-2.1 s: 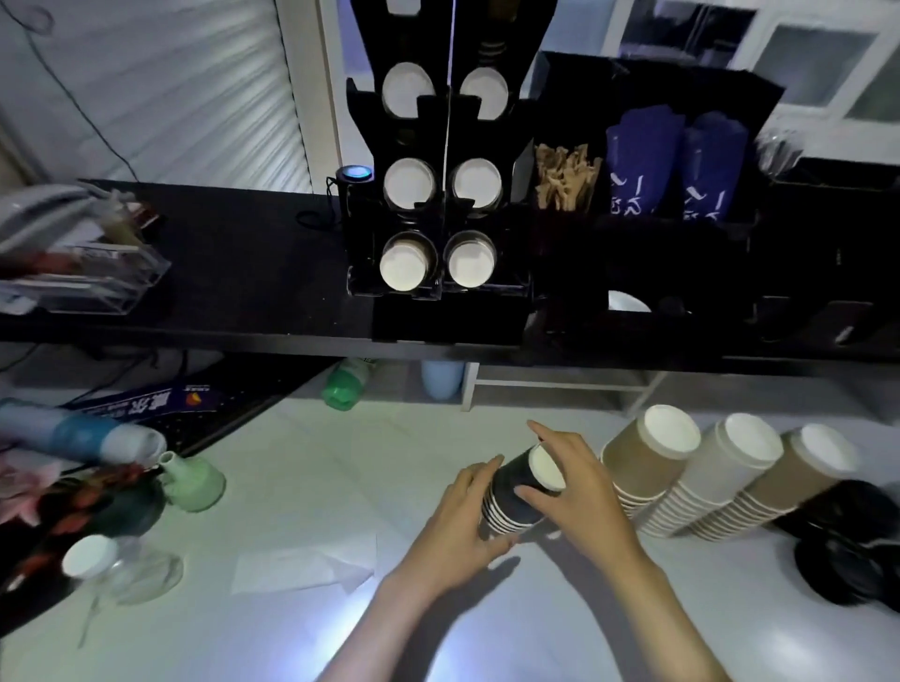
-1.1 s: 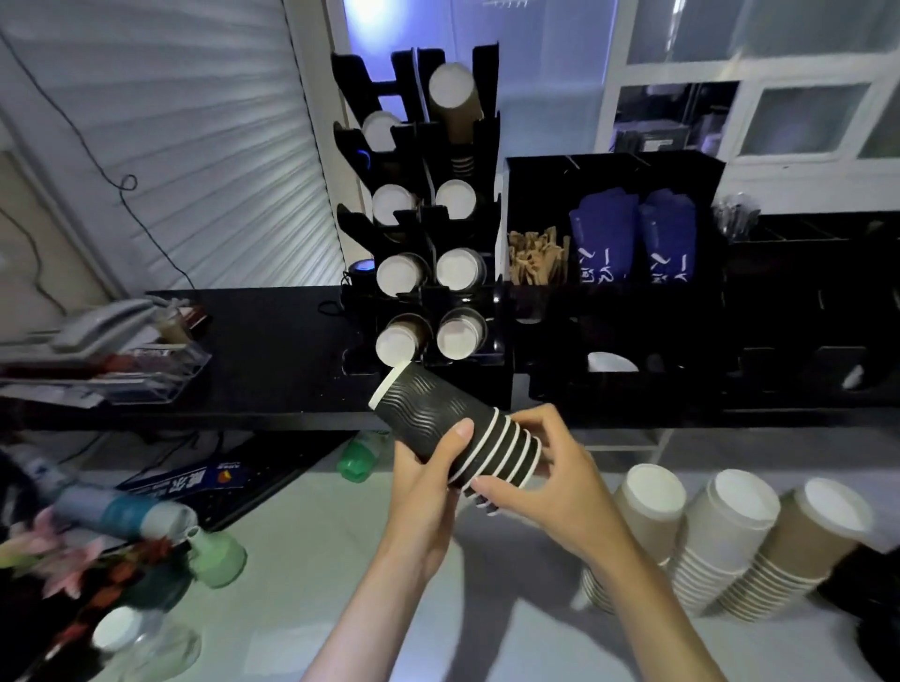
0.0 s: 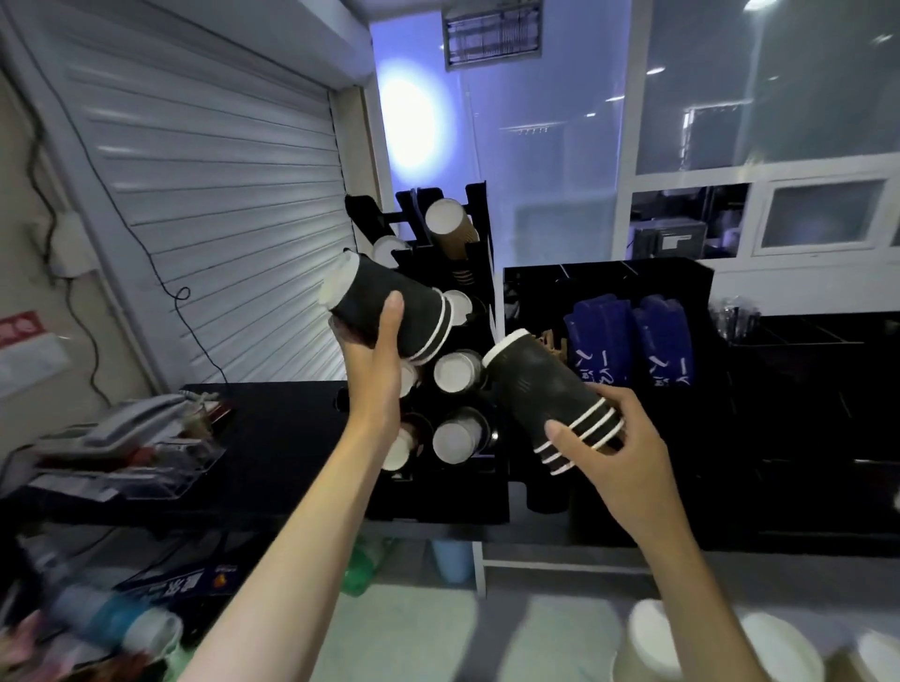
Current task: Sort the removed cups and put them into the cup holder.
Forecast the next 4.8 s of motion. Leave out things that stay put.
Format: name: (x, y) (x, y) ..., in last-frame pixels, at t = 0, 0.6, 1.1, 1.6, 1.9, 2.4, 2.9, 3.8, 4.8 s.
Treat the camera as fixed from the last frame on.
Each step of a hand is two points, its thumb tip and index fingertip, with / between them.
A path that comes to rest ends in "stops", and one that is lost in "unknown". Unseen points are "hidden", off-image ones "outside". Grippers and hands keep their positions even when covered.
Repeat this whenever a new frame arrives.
stack of black ribbed paper cups: (553, 399) (580, 351) (565, 353) (556, 363) (533, 355) (413, 266) (451, 281) (456, 294) (452, 298)
short stack of black ribbed paper cups: (385, 305) (438, 262) (457, 297) (455, 301) (455, 301) hidden hidden hidden hidden
stack of tan paper cups: (648, 644) (648, 644) (648, 644) (648, 644) (648, 644) hidden hidden hidden outside
left hand: (398, 298)/(362, 287) (452, 283)/(420, 223) (461, 317)/(455, 270) (458, 312)/(466, 247) (530, 344)/(497, 303) (434, 285)/(374, 225) (454, 308)/(443, 241) (456, 322)/(458, 263) outside/(653, 632)
right hand: (548, 435)/(576, 394) (581, 381)/(600, 355) (569, 379)/(587, 355) (561, 389)/(579, 361) (535, 390)/(565, 344) (493, 400)/(496, 367) (488, 396)/(483, 370) (503, 404)/(493, 368) (669, 671)/(639, 638)

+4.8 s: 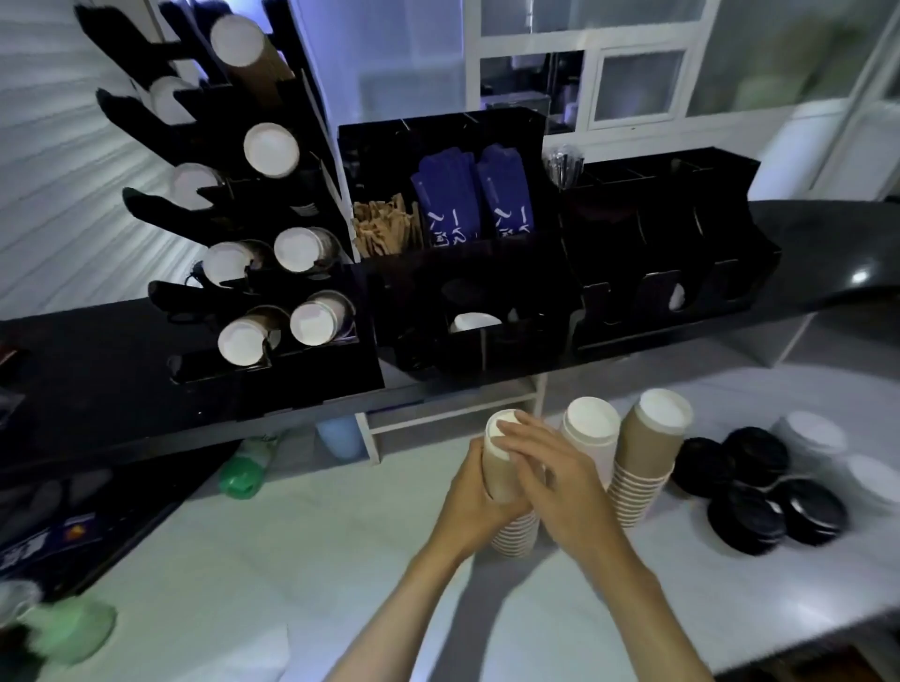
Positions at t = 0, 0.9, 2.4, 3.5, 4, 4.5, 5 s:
stack of tan paper cups: (509, 478) (361, 487) (292, 408) (360, 359) (360, 378) (367, 401) (363, 467)
short stack of tan paper cups: hidden hidden (190, 350) (212, 325) (240, 327) (235, 336) (235, 336)
left hand: (541, 497)/(509, 435) (381, 453)/(355, 432) (240, 347)/(206, 343) (242, 340)/(176, 302) (241, 333)/(190, 297) (293, 353)/(266, 329) (377, 462)/(360, 436)
right hand: (519, 453)/(496, 438) (373, 523)/(399, 448) (301, 449)/(326, 385) (367, 400)/(384, 351) (366, 412)/(382, 364) (366, 423)/(401, 373) (357, 518)/(391, 415)

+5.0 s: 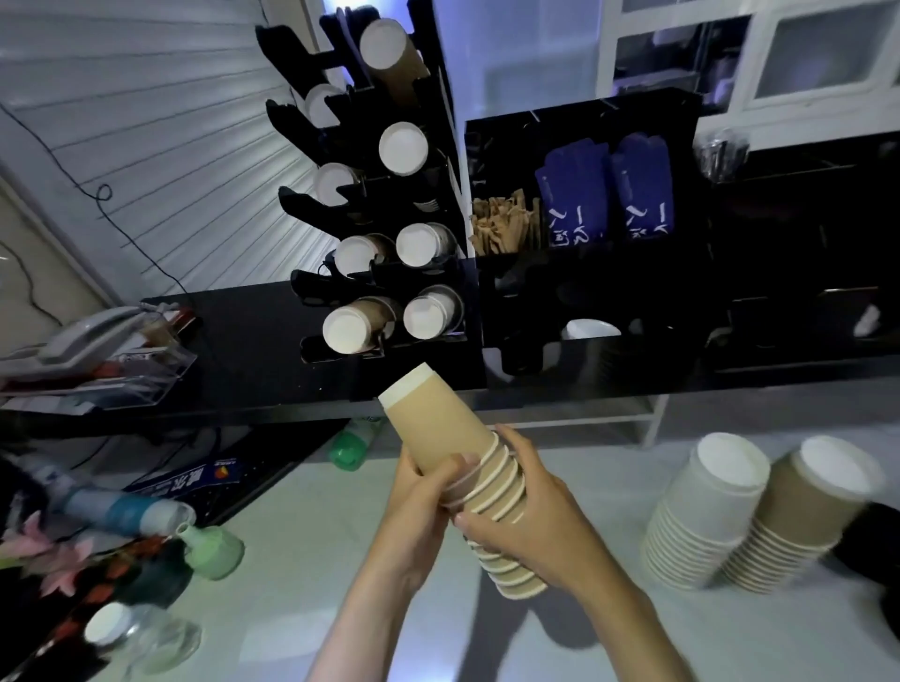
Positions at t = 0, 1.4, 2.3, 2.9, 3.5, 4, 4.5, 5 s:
stack of tan paper cups: (465, 475) (497, 333) (495, 343) (496, 366) (447, 397) (482, 349) (479, 264) (475, 246)
short stack of tan paper cups: hidden (328, 227) (353, 246) (347, 252) stops
short stack of tan paper cups: hidden hidden hidden hidden hidden (293, 250) (275, 134) (320, 160)
left hand: (476, 468)/(460, 436) (354, 241)/(296, 182) (349, 243)/(328, 205) (531, 373)/(494, 323) (468, 389)/(452, 373) (292, 240)/(266, 239) (306, 147)/(217, 107) (340, 179)/(299, 133)
right hand: (452, 522)/(494, 421) (470, 344)/(505, 295) (469, 350)/(500, 310) (480, 413)/(511, 316) (461, 483)/(511, 414) (466, 401)/(505, 339) (469, 301)/(503, 246) (467, 282)/(496, 228)

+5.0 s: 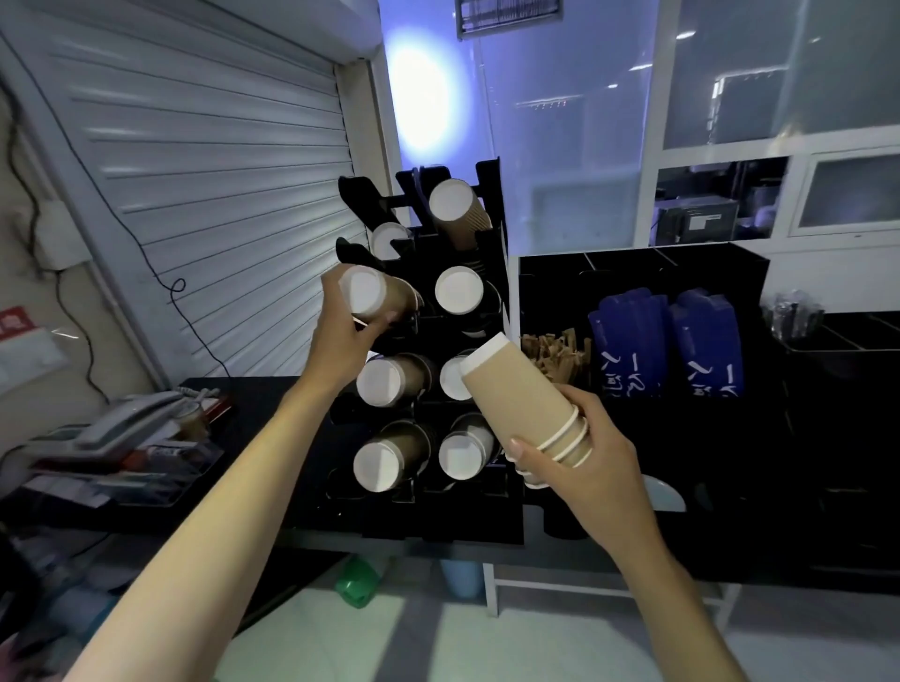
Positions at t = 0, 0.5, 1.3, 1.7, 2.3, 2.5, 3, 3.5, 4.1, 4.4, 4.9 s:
stack of tan paper cups: (527, 409) (532, 431) (481, 405) (372, 302) (342, 178) (366, 197) (374, 195) (377, 205) (387, 227) stops
left hand: (393, 313)/(362, 271) (381, 310)/(374, 267) (471, 380)/(430, 322) (367, 279)/(314, 251) (369, 183)/(294, 136) (393, 213)/(334, 155) (400, 213)/(351, 156) (400, 227)/(356, 180) (395, 232)/(377, 203) (366, 258)/(363, 213) (407, 503)/(414, 478)
right hand: (517, 452)/(551, 389) (521, 477)/(557, 407) (470, 460)/(523, 365) (472, 395)/(477, 354) (489, 414)/(494, 390) (489, 412)/(491, 388) (491, 411)/(493, 387) (489, 410)/(491, 385) (493, 412)/(493, 390) (493, 413)/(495, 387) (551, 539)/(545, 515)

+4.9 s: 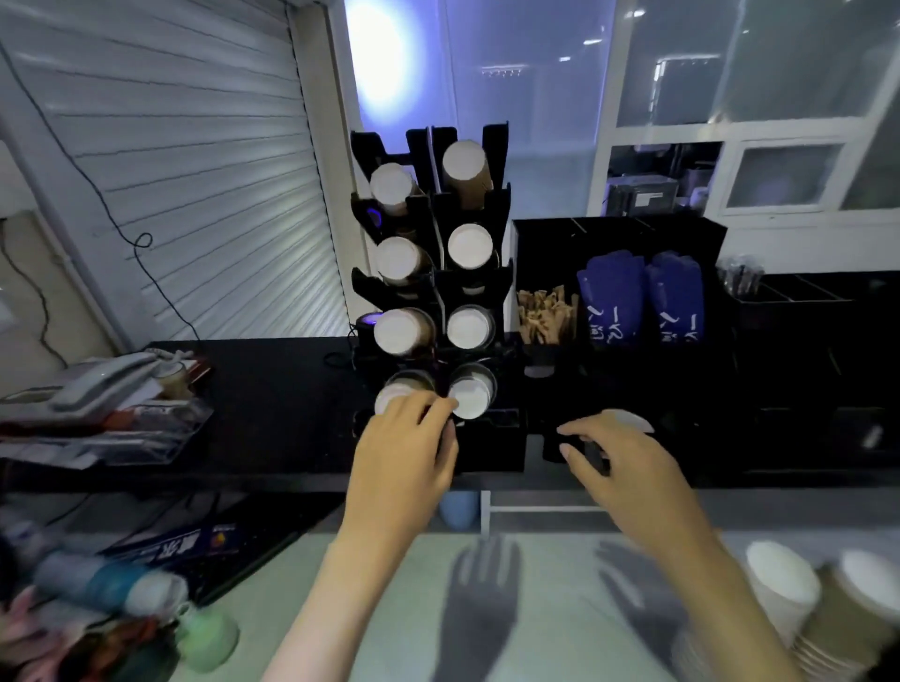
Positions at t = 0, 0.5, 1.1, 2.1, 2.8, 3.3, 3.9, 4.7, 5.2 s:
stack of white paper cups: (759, 598) (759, 598) (759, 598) (663, 636) (558, 543) (607, 483) (606, 463) (578, 478) (525, 508)
short stack of white paper cups: hidden hidden hidden hidden (443, 473) (450, 378) (480, 390) stops
left hand: (446, 429)/(450, 408) (545, 681)/(554, 633) (747, 671)/(702, 584) (676, 655)/(606, 616) (498, 474)/(462, 463) (484, 398)/(425, 351) (497, 415)/(457, 357) (491, 407)/(461, 372) (558, 503)/(512, 453)
right hand: (567, 452)/(560, 434) outside/(680, 657) outside outside/(663, 603) (554, 594)/(565, 509) (582, 509)/(613, 462) (584, 483)/(615, 445) (554, 498)/(588, 452) (514, 551)/(545, 457)

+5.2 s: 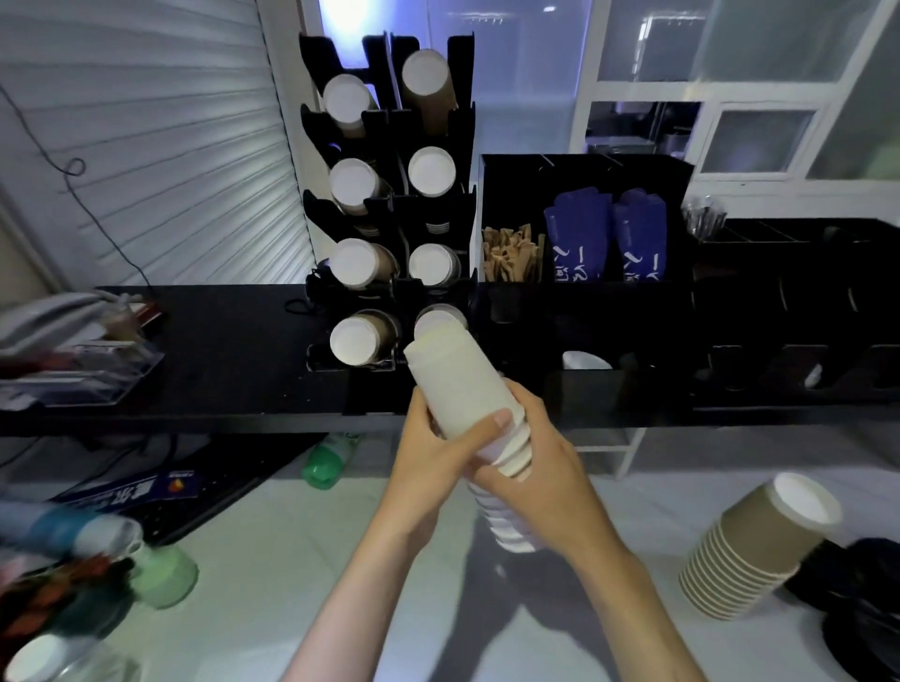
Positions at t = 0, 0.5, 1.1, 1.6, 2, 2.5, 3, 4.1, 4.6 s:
stack of white paper cups: (477, 426) (442, 408) (484, 359) (537, 333) (547, 339) (538, 358) (509, 356) (508, 396) (541, 347)
short stack of white paper cups: hidden hidden (365, 261) (420, 221) (438, 253) stops
short stack of white paper cups: hidden hidden hidden hidden hidden hidden hidden (425, 334) (415, 290)
left hand: (510, 420)/(467, 379) (465, 391)/(426, 360) (369, 245)/(349, 242) (449, 248)/(399, 180) (450, 268)/(430, 220) (448, 267)/(434, 228) (527, 358)/(504, 336) (467, 327)/(444, 322) (452, 314)/(393, 263)
right hand: (465, 469)/(500, 380) (440, 472)/(501, 360) (463, 400)/(503, 337) (514, 358)/(559, 309) (524, 366)/(565, 319) (514, 382)/(550, 341) (487, 402)/(539, 316) (489, 433)/(530, 339) (523, 388)/(561, 334)

